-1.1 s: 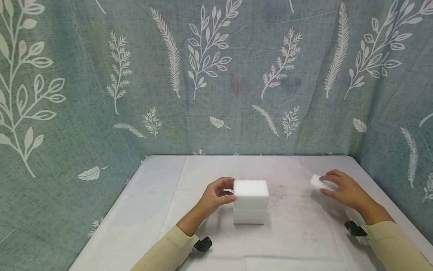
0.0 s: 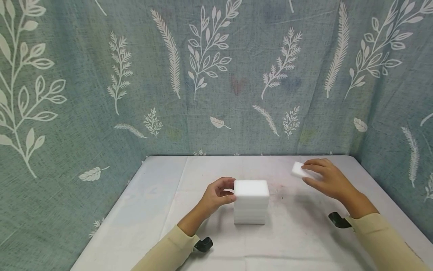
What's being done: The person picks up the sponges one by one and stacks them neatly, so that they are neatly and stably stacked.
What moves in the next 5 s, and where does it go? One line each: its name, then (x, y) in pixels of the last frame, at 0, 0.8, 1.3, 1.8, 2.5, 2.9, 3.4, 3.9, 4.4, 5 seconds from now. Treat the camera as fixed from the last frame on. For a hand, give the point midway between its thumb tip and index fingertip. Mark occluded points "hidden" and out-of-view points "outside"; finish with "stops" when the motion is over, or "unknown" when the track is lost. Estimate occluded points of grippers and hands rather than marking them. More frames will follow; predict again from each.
white rectangular sponge: (305, 172) (296, 170) (292, 169) (287, 170) (277, 172) (272, 173) (266, 176) (259, 180) (255, 181) (252, 182)
right hand: (294, 173) (285, 172) (281, 172) (275, 173) (265, 176) (260, 178) (254, 180) (247, 184) (243, 185) (240, 187)

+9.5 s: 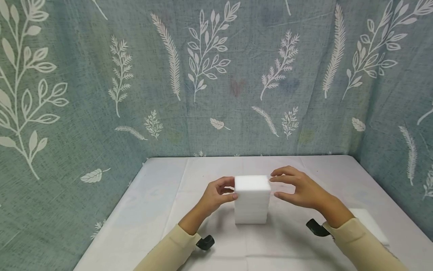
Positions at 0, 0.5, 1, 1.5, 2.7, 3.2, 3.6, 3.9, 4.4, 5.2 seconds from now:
white rectangular sponge: (369, 225) (369, 225) (369, 225) hidden hidden hidden hidden (343, 206) (335, 209) (338, 213)
right hand: (265, 188) (273, 190) (284, 192) (297, 197) (319, 207) (329, 210) unknown

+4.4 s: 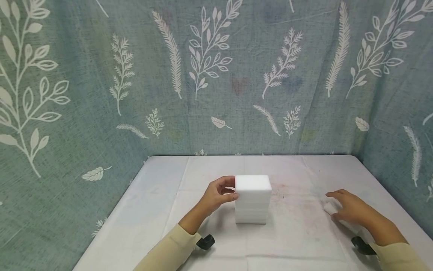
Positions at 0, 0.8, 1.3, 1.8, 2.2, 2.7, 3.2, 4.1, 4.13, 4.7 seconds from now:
white rectangular sponge: (337, 210) (341, 214) (336, 206) (328, 197) (321, 188) (305, 181) (295, 174) (279, 169) (278, 169) (271, 170)
right hand: (320, 205) (328, 213) (324, 206) (316, 197) (309, 190) (295, 182) (285, 176) (270, 172) (269, 172) (261, 174)

